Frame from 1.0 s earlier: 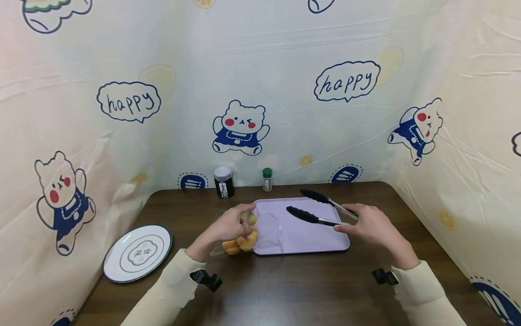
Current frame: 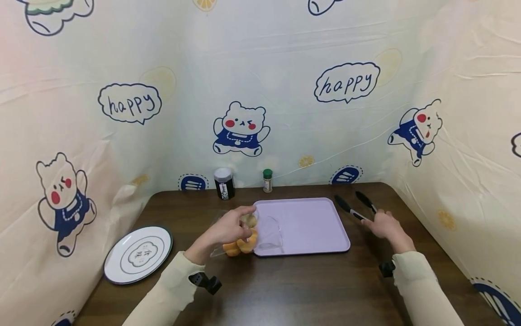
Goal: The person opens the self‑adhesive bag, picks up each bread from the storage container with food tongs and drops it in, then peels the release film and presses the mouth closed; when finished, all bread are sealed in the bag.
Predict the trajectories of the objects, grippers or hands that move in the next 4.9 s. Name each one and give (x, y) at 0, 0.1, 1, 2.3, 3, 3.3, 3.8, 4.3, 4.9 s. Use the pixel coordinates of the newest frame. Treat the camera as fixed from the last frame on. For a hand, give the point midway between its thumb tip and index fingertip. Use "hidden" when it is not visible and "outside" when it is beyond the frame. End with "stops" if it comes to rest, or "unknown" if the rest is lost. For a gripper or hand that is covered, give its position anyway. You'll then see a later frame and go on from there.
clear plastic bag of bread: (246, 236) (246, 236) (250, 226) (258, 222) (262, 223) (263, 223) (272, 226) (290, 232) (288, 234)
left hand: (247, 221) (246, 221) (235, 205) (246, 197) (253, 199) (253, 199) (250, 191) (247, 201) (249, 204)
right hand: (365, 221) (365, 222) (364, 224) (274, 240) (260, 228) (263, 226) (278, 206) (289, 196) (295, 195)

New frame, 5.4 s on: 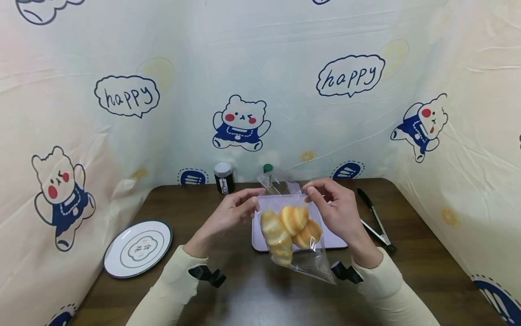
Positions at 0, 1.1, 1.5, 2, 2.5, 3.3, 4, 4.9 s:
clear plastic bag of bread: (288, 231) (289, 223) (284, 221) (273, 224) (259, 232) (256, 236) (259, 238) (260, 242)
left hand: (253, 197) (245, 196) (243, 188) (247, 187) (253, 191) (252, 193) (256, 195) (259, 202)
right hand: (299, 191) (314, 187) (317, 187) (310, 200) (303, 201) (264, 208) (260, 195) (258, 198)

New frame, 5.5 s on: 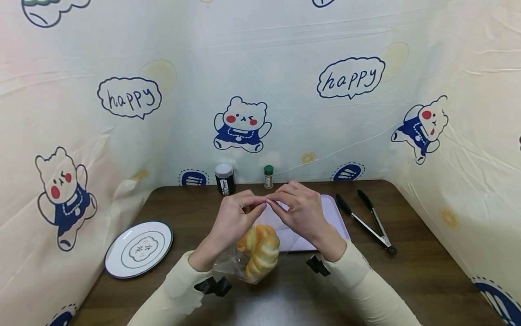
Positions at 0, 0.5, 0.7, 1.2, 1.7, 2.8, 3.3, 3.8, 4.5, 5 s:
clear plastic bag of bread: (259, 246) (261, 245) (261, 244) (262, 244) (260, 244) (258, 237) (255, 236) (252, 235) (251, 230) (235, 230)
thin clear release film strip: hidden hidden hidden hidden hidden (292, 189) (305, 188) (323, 184) (346, 186) (373, 215)
left hand: (260, 204) (261, 204) (261, 203) (260, 204) (261, 204) (248, 200) (242, 199) (235, 199) (231, 196) (224, 194)
right hand: (259, 201) (264, 200) (266, 198) (261, 200) (264, 198) (303, 179) (330, 172) (352, 169) (372, 172) (371, 182)

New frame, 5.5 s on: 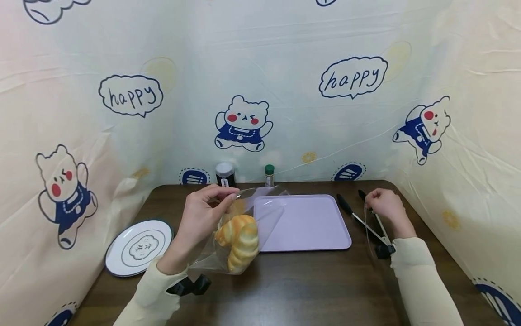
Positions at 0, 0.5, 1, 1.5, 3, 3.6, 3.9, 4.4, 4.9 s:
clear plastic bag of bread: (239, 235) (241, 236) (241, 236) (243, 234) (259, 231) (264, 226) (259, 229) (252, 230) (266, 223)
thin clear release film strip: (366, 230) (367, 235) (367, 236) (366, 232) (366, 216) stops
left hand: (228, 195) (230, 196) (231, 196) (234, 196) (241, 197) (237, 193) (241, 193) (241, 191) (230, 190)
right hand: (361, 200) (361, 208) (365, 208) (354, 198) (292, 200) (298, 196) (294, 199) (286, 205) (298, 192)

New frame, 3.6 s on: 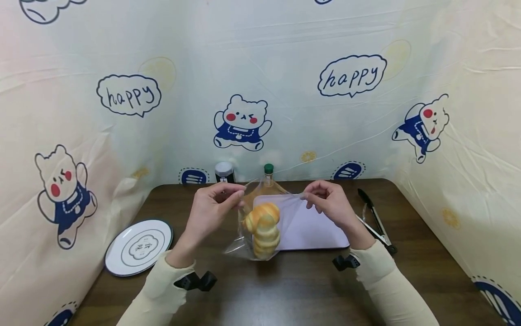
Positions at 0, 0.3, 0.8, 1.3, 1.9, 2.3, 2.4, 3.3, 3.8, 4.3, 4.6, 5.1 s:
clear plastic bag of bread: (263, 225) (258, 228) (251, 229) (264, 222) (270, 224) (271, 229) (271, 228) (271, 226) (283, 226) (295, 232) (291, 238) (287, 241)
left hand: (236, 193) (239, 193) (239, 191) (228, 190) (226, 194) (222, 197) (222, 197) (224, 200) (232, 200) (260, 203) (279, 205) (280, 214)
right hand: (297, 195) (292, 198) (284, 204) (296, 191) (303, 189) (307, 194) (307, 195) (306, 196) (304, 192) (300, 196) (295, 201) (291, 204)

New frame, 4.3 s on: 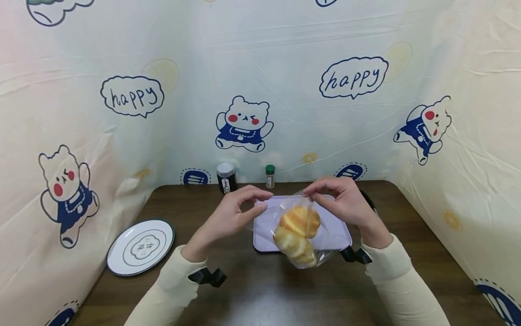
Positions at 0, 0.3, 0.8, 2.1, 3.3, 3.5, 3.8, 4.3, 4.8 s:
clear plastic bag of bread: (297, 233) (293, 238) (289, 241) (292, 240) (272, 239) (262, 240) (249, 250) (231, 244) (227, 234)
left hand: (262, 203) (281, 206) (282, 214) (254, 229) (230, 214) (227, 214) (222, 217) (209, 208) (202, 198)
right hand: (302, 197) (296, 201) (292, 205) (295, 204) (294, 200) (286, 204) (275, 212) stops

